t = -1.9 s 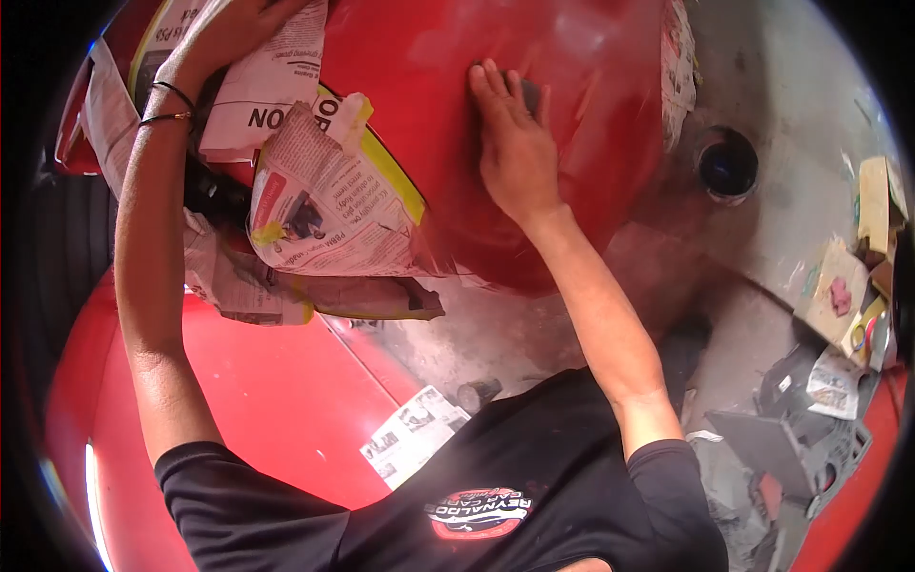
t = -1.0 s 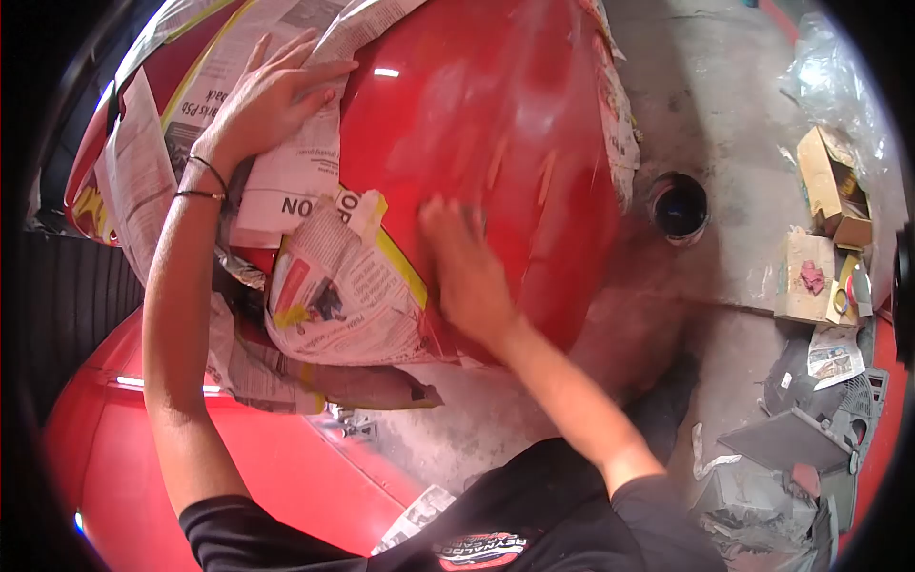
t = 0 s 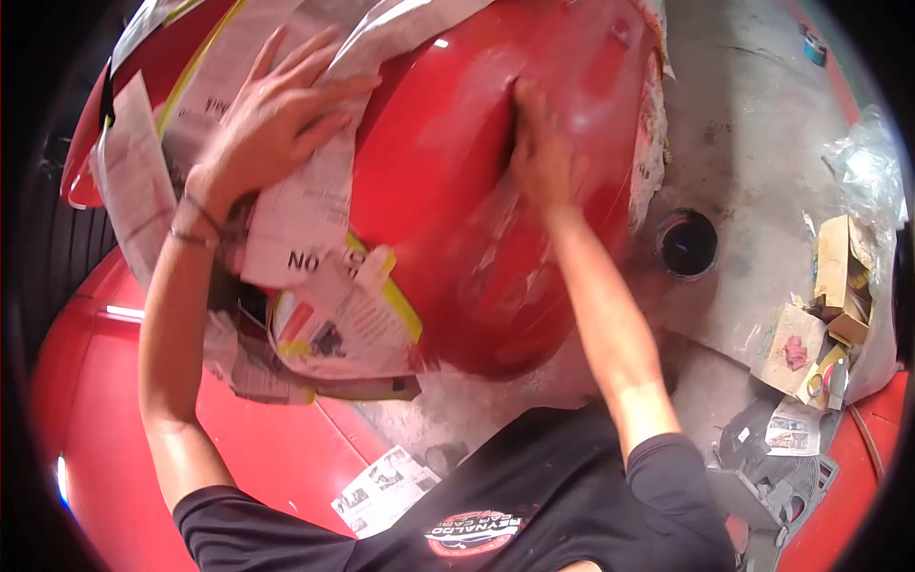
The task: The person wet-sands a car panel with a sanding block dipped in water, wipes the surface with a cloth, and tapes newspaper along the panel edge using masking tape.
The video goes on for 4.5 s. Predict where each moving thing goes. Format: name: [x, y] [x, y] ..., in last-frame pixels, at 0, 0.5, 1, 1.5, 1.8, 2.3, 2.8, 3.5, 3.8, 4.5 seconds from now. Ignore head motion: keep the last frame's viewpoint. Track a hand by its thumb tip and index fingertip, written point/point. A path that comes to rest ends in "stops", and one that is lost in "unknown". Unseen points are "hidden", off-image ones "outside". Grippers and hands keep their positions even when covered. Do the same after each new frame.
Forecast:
gray sanding block: [520, 196] [540, 161] [559, 130] [574, 96] [605, 16] [612, 16] hidden hidden hidden hidden
left hand: [335, 110]/[369, 79] [336, 112]/[367, 77] [460, 41]/outside outside outside outside outside outside outside outside
right hand: [517, 132]/[511, 91] [510, 164]/[510, 120] [523, 143]/[523, 97] [546, 121]/[539, 72] [587, 21]/outside [596, 17]/outside outside outside outside [731, 220]/[725, 203]

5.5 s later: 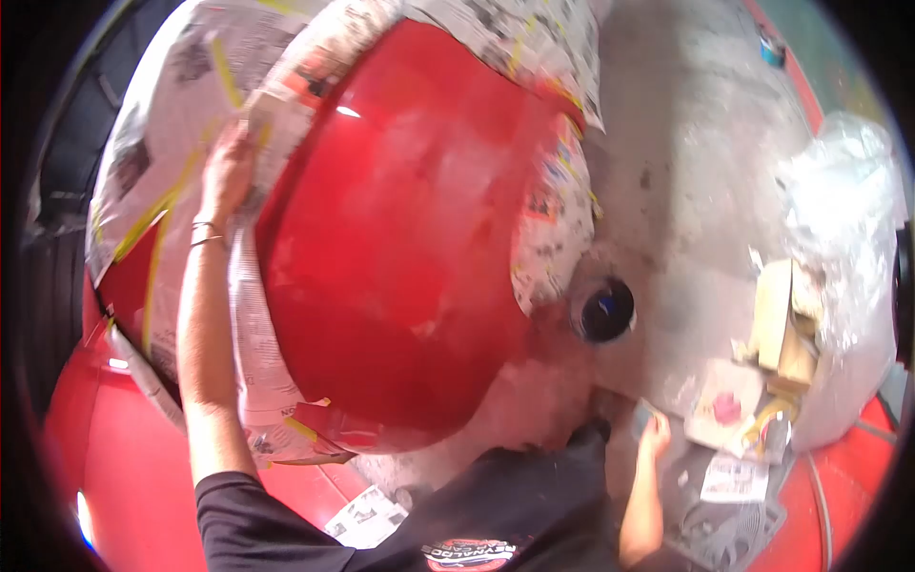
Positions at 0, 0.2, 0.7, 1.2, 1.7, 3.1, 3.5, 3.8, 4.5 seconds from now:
gray sanding block: [643, 419] [633, 373] [616, 300] hidden hidden hidden hidden hidden hidden
pink cloth: [726, 408] [726, 408] [726, 408] [726, 408] [726, 405] [424, 155] [491, 68] [526, 86] [327, 423]
long taped newspaper strip: [265, 132] [265, 132] [265, 132] [265, 132] [265, 132] [256, 184] [257, 204] stops
left hand: [248, 138]/[246, 120] [243, 142]/[240, 128] [229, 161]/[228, 140] [252, 158]/[249, 131] [317, 251]/[315, 214] [294, 204]/[295, 173] [288, 218]/[276, 198] [287, 219]/[273, 199] [298, 265]/[305, 227]
right hand: [653, 417]/[657, 410] [640, 378]/[645, 372] [615, 322]/[629, 316] [700, 435]/[695, 438] [732, 399]/[730, 400] [388, 186]/[411, 149] [470, 74]/[484, 58] [503, 81]/[516, 71] [327, 452]/[312, 429]

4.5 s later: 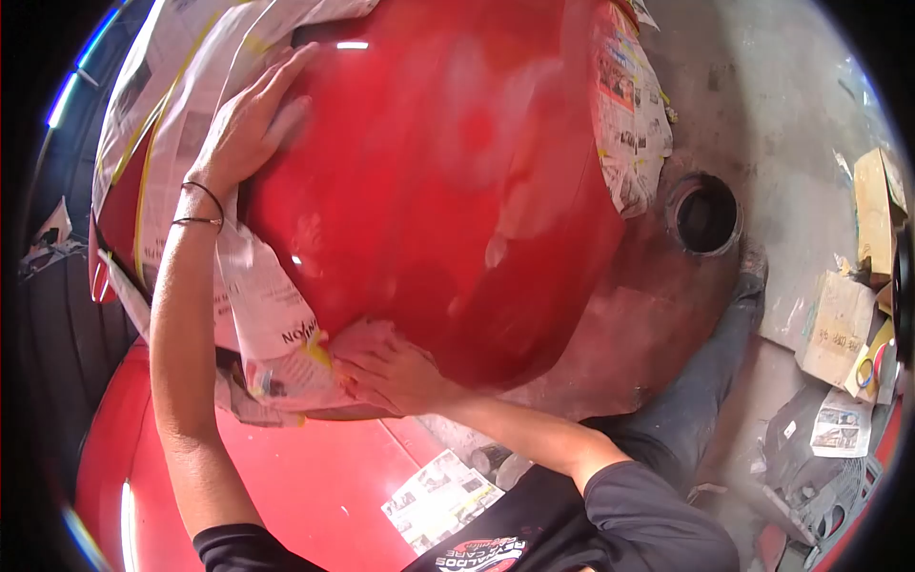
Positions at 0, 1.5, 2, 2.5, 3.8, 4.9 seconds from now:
pink cloth: [360, 347] [778, 236] [843, 332] [843, 332] hidden hidden
long taped newspaper strip: [250, 64] hidden hidden hidden [311, 61] [276, 28]
left hand: [301, 97]/[310, 48] [634, 382]/[632, 389] [653, 365]/[647, 371] [658, 369]/[649, 377] [363, 5]/[373, 51] [257, 27]/[270, 32]
right hand: [362, 393]/[338, 359] [784, 203]/[784, 213] [843, 348]/[845, 350] [859, 376]/[862, 380] outside outside

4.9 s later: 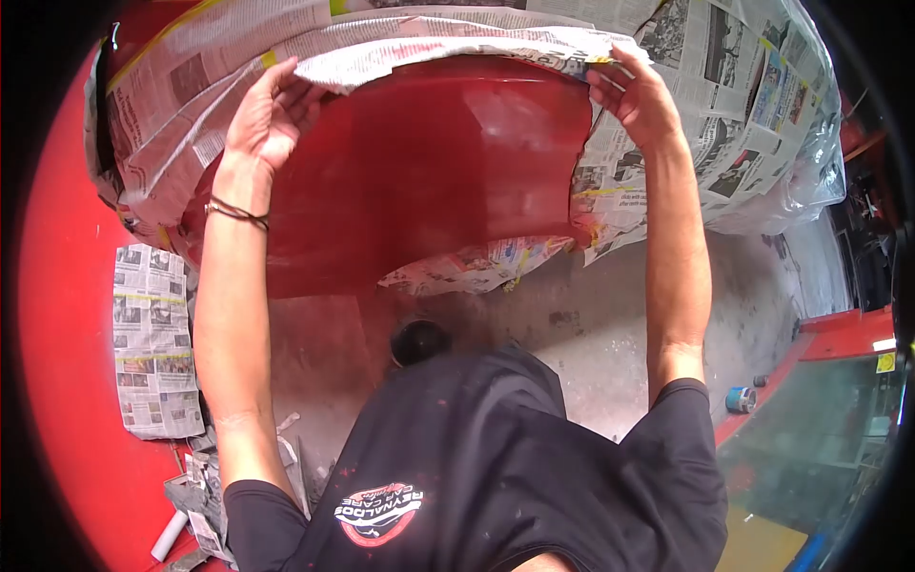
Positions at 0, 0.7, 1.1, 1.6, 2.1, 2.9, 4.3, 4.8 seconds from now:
long taped newspaper strip: [307, 67] [334, 26] [335, 28] [340, 19] [384, 24] [403, 31] [285, 142] [278, 138]
left hand: [290, 60]/[296, 72] [280, 32]/[290, 32] [288, 32]/[298, 31] [289, 29]/[300, 24] [285, 24]/[305, 16] [294, 24]/[306, 12] [331, 181]/[332, 176] [266, 166]/[278, 165]
right hand: [617, 50]/[603, 51] [593, 101]/[606, 106] [590, 83]/[604, 77] [588, 83]/[603, 68] [588, 75]/[598, 66] [585, 80]/[611, 84] [396, 30]/[398, 8] [376, 41]/[379, 25]

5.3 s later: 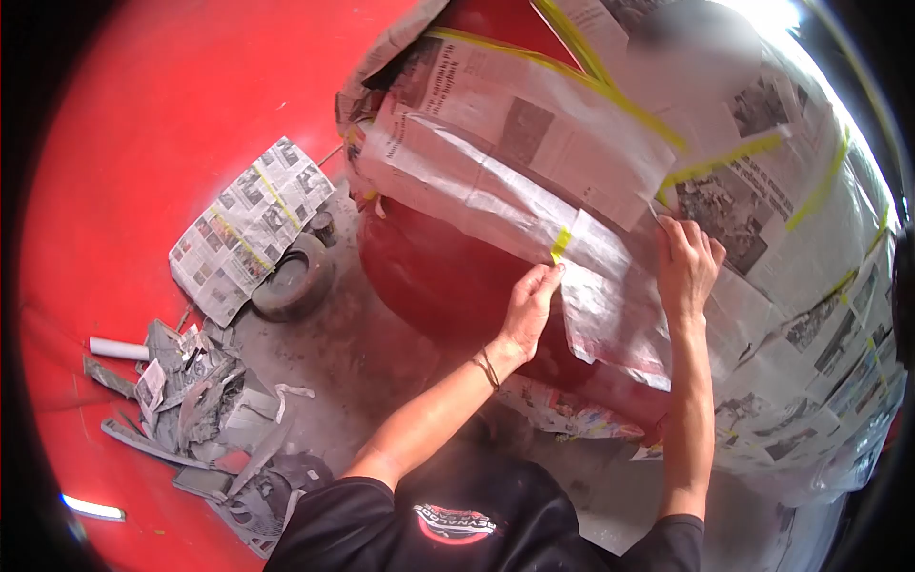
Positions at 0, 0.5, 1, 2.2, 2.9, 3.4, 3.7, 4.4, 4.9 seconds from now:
long taped newspaper strip: [562, 245] [566, 250] [596, 197] [530, 154] [520, 180] [519, 140] [511, 136] [618, 176] [632, 185]
left hand: [557, 271]/[563, 280] [573, 294]/[556, 306] [629, 224]/[632, 216] [396, 72]/[368, 56] [356, 136]/[362, 128] [378, 99]/[386, 105] [384, 94]/[381, 98] [562, 200]/[582, 170] [631, 283]/[650, 277]
right hand: [662, 230]/[666, 219] [666, 237]/[668, 226] [707, 327]/[712, 297] [719, 217]/[722, 209] [672, 255]/[674, 242] [710, 214]/[703, 224] [633, 193]/[646, 174] [636, 197]/[672, 175] [394, 511]/[394, 511]

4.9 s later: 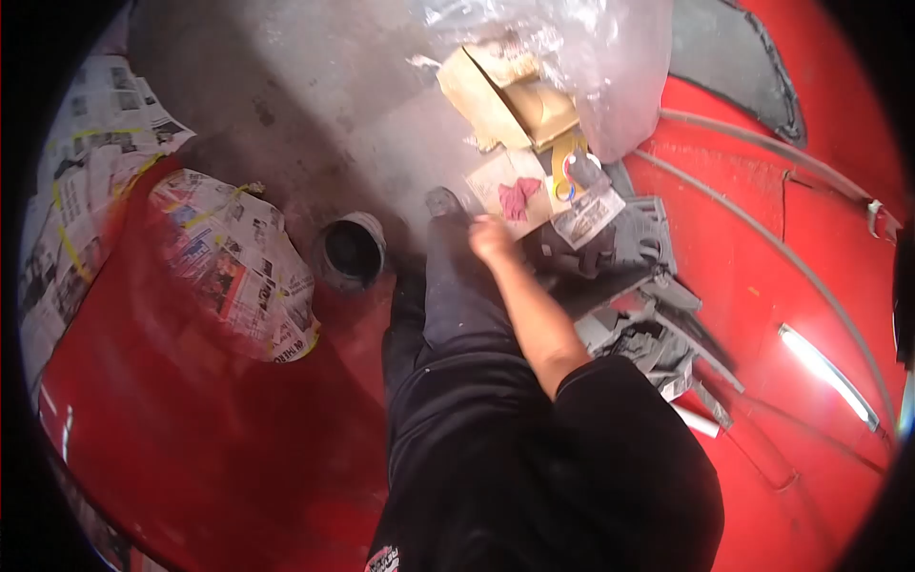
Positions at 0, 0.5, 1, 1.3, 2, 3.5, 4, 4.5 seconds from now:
yellow masking tape roll: [565, 190] [557, 187] [486, 166] [395, 148] outside [321, 567] outside outside
left hand: [154, 525]/[140, 529] [126, 487]/[112, 485] outside outside [242, 548]/[238, 568] [319, 520]/[317, 529] [364, 545]/[362, 549] [395, 570]/outside
right hand: [474, 230]/[475, 225] [544, 198]/[549, 188] [531, 213]/[537, 210] [405, 170]/[401, 154] outside [288, 527]/[286, 517] [329, 543]/[322, 532] outside

